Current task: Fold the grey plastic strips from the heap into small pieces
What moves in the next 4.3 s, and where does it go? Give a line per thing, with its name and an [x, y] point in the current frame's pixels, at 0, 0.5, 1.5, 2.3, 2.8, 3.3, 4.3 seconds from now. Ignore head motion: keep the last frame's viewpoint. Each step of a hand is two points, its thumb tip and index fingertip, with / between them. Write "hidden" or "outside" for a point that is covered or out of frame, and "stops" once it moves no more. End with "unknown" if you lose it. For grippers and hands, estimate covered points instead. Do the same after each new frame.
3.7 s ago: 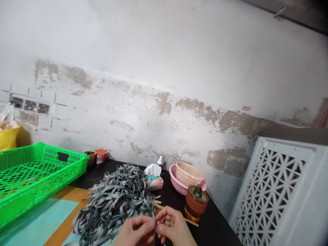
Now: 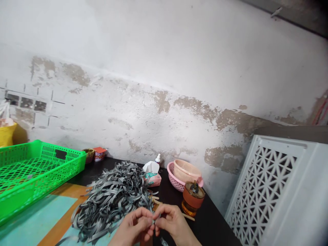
left hand: [155, 217]/[154, 222] [156, 225]/[157, 230] [154, 226]/[159, 223] [154, 222]/[155, 227] [157, 219]/[157, 223] [154, 220]/[156, 218] [152, 219]/[154, 220]
right hand: [153, 223]/[152, 219] [154, 225]/[153, 226] [153, 227]/[155, 223] [151, 227]/[155, 219] [151, 225]/[156, 214] [153, 222]/[158, 210] [155, 216]/[157, 215]

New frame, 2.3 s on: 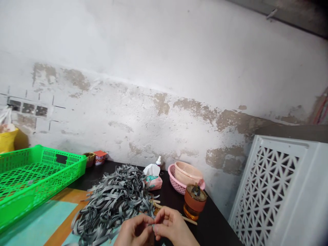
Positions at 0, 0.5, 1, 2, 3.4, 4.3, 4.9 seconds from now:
grey plastic strip: [153, 225] [154, 226] [153, 224] [151, 222] [151, 227] [153, 220] [160, 228]
left hand: [156, 227]/[157, 233] [158, 225]/[159, 228] [155, 225]/[157, 223] [153, 225]/[155, 225] [153, 226]/[150, 234] [149, 214]/[152, 218] [140, 204]/[136, 216]
right hand: [152, 232]/[157, 224] [152, 231]/[157, 219] [154, 227]/[159, 215] [156, 222]/[159, 220] [151, 231]/[157, 221] [156, 226]/[154, 224] [160, 221]/[155, 222]

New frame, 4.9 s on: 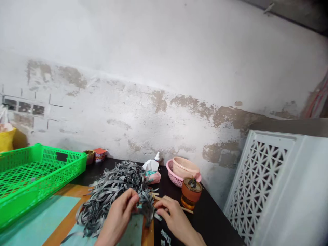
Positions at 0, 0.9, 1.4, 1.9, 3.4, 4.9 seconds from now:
grey plastic strip: hidden [148, 221] [157, 210] [162, 211] [153, 216] [156, 217]
right hand: [158, 211]/[154, 211] [147, 218]/[147, 220] [156, 207]/[157, 207] [160, 195]/[160, 200] [153, 219]/[156, 197] [156, 216]/[158, 214]

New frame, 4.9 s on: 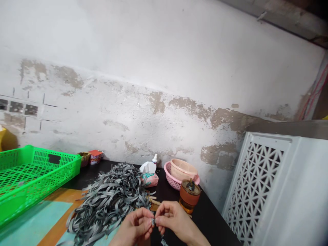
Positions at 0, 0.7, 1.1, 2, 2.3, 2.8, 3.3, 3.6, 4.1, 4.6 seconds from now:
grey plastic strip: [153, 222] [151, 223] [152, 207] [153, 218] [151, 217] [152, 216] [152, 215] [152, 215] [151, 216] [151, 213]
left hand: [154, 221]/[153, 220] [154, 220]/[152, 225] [150, 209]/[151, 205] [156, 217]/[154, 217] [156, 219]/[153, 215] [155, 214]/[152, 215] [156, 213]/[154, 218] [155, 216]/[156, 214] [154, 217]/[156, 213] [155, 214]/[157, 210]
right hand: [154, 221]/[156, 219] [148, 224]/[151, 220] [156, 213]/[157, 213] [155, 218]/[154, 216] [153, 221]/[154, 215] [150, 220]/[153, 215] [150, 217]/[153, 214] [152, 217]/[156, 213] [153, 218]/[157, 211] [154, 216]/[157, 209]

